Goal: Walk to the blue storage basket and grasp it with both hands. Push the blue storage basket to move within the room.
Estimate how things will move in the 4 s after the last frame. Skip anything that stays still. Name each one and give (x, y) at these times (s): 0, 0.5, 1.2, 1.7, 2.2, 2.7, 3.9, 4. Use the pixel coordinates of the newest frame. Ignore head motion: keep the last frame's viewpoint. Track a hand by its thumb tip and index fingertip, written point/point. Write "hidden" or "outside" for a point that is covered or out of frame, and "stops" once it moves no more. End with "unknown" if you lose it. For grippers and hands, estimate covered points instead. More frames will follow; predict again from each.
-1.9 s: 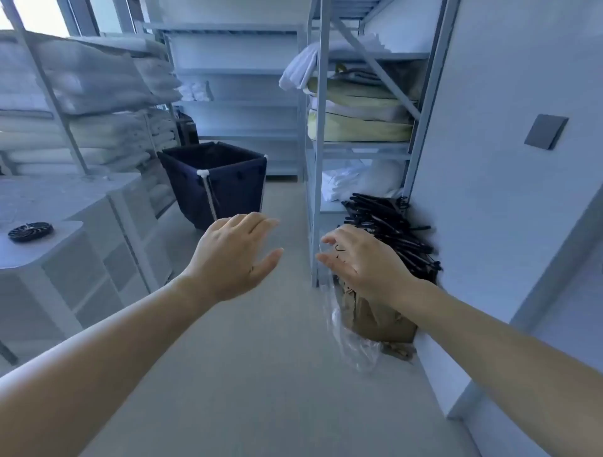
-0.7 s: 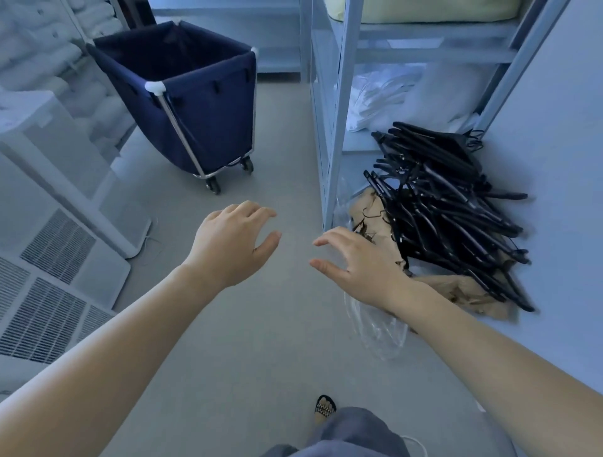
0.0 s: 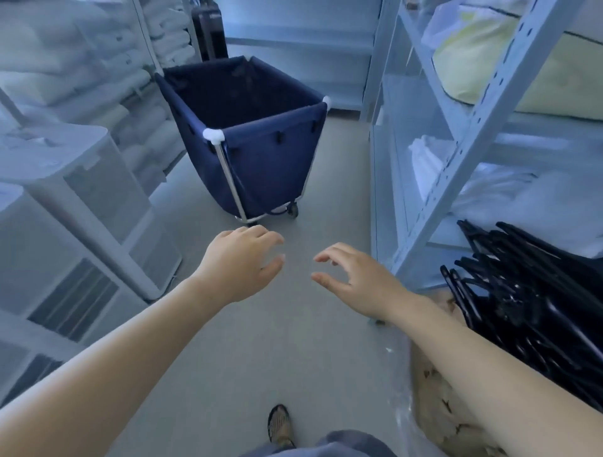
left hand: (281, 254)/(281, 240) (293, 159)/(294, 152) (301, 106)/(299, 102) (277, 101)/(276, 99) (270, 118)/(266, 114) (269, 122)/(264, 122) (252, 123)/(251, 122) (251, 124)/(250, 122)
right hand: (312, 272)/(313, 261) (311, 165)/(314, 161) (315, 103)/(315, 105) (286, 105)/(288, 105) (279, 111)/(281, 111) (283, 116)/(287, 121) (278, 119)/(284, 122) (278, 120)/(283, 123)

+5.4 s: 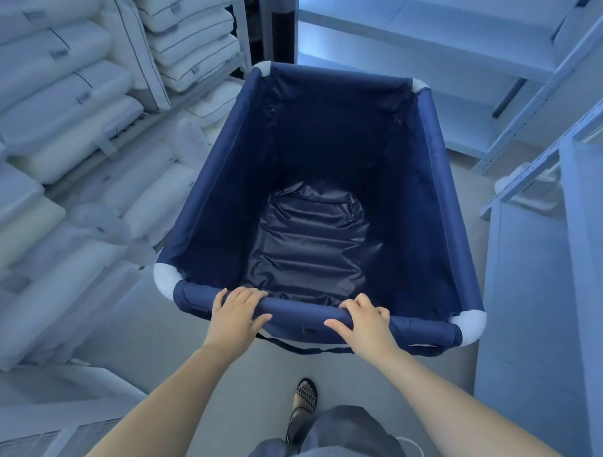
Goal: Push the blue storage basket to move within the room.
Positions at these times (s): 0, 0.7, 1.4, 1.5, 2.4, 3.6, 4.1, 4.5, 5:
blue fabric storage basket on wheels: (328, 205) (320, 196) (257, 274) (254, 287) outside hidden hidden hidden hidden
left hand: (268, 310)/(265, 291) (257, 304)/(265, 276) (190, 382)/(213, 357) (182, 393)/(207, 367) outside outside unknown
right hand: (326, 317)/(340, 309) (335, 309)/(344, 292) (325, 408)/(337, 388) (320, 425)/(334, 405) outside outside unknown

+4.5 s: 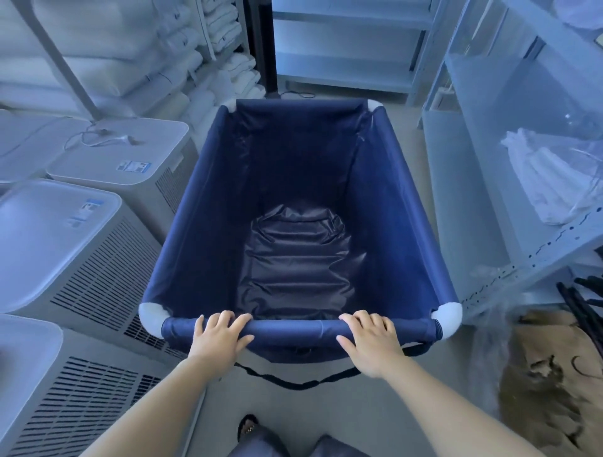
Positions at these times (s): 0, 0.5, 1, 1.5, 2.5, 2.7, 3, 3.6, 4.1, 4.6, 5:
blue fabric storage basket on wheels: (300, 226) (278, 273) (274, 358) outside outside outside outside hidden hidden hidden hidden
left hand: (250, 332)/(248, 312) (237, 403)/(248, 376) outside outside outside outside outside unknown
right hand: (338, 334)/(342, 313) (332, 398)/(351, 377) outside outside outside outside unknown

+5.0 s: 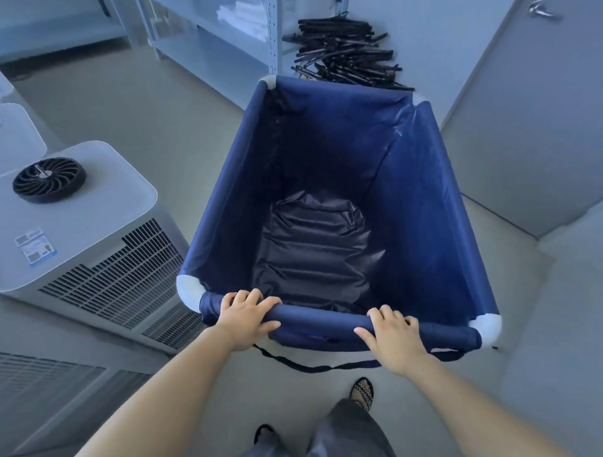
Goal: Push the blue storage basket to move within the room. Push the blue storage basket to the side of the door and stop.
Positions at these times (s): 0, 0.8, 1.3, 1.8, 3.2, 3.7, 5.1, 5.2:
blue fabric storage basket on wheels: (339, 212) (392, 189) (415, 171) (424, 147) (447, 122) (461, 126) (441, 189) (443, 197)
left hand: (278, 318)/(278, 298) (294, 247)/(289, 230) (317, 213)/(313, 200) (340, 188)/(342, 183) (375, 156)/(382, 153) (395, 169)/(399, 165) (379, 261)/(387, 247) (372, 269)/(382, 254)
right hand: (357, 327)/(371, 320) (336, 275)/(352, 278) (351, 248)/(370, 249) (376, 209)/(387, 218) (414, 183)/(427, 189) (445, 193)/(457, 197) (448, 293)/(466, 290) (442, 307)/(460, 305)

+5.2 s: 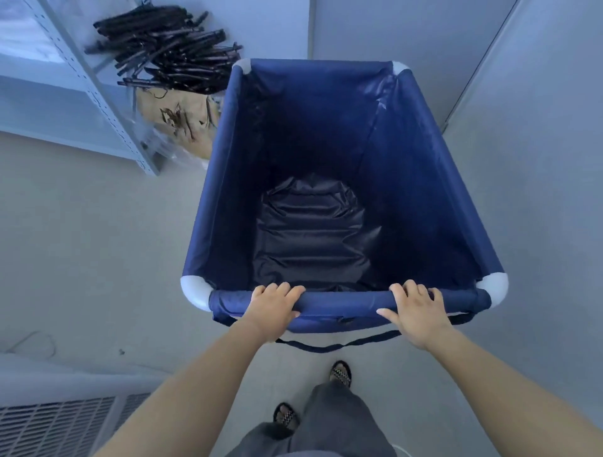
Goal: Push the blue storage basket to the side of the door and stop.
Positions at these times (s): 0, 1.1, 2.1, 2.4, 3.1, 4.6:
blue fabric storage basket on wheels: (332, 193) (355, 363) outside outside (402, 369) (434, 214)
left hand: (298, 306)/(301, 282) outside outside outside (252, 441)/(274, 418) (379, 308)/(371, 290)
right hand: (379, 307)/(394, 292) outside outside outside outside (438, 339)/(454, 327)

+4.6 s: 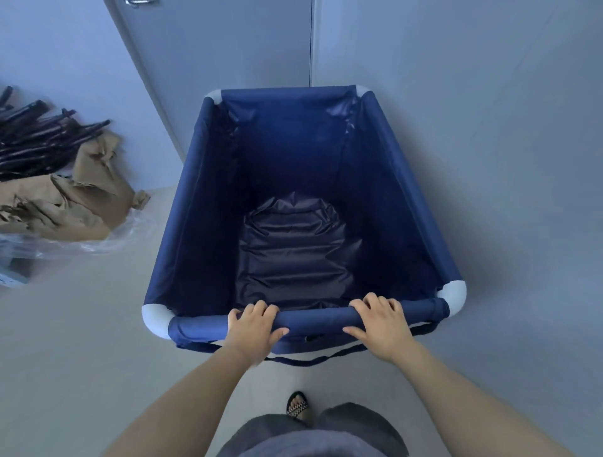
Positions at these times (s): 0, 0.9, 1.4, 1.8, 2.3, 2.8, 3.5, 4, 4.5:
blue fabric storage basket on wheels: (297, 217) (309, 197) (332, 197) (346, 208) (348, 240) (367, 305) (408, 373) (426, 395) (430, 396)
left hand: (284, 324)/(275, 309) (298, 302)/(284, 290) (341, 297)/(326, 289) (351, 312)/(333, 295) (334, 366)/(332, 344) outside/(330, 431) outside outside outside
right hand: (344, 324)/(353, 305) (359, 297)/(358, 280) (399, 283)/(392, 268) (412, 293)/(408, 278) (425, 335)/(428, 315) (461, 438)/(463, 404) outside outside outside

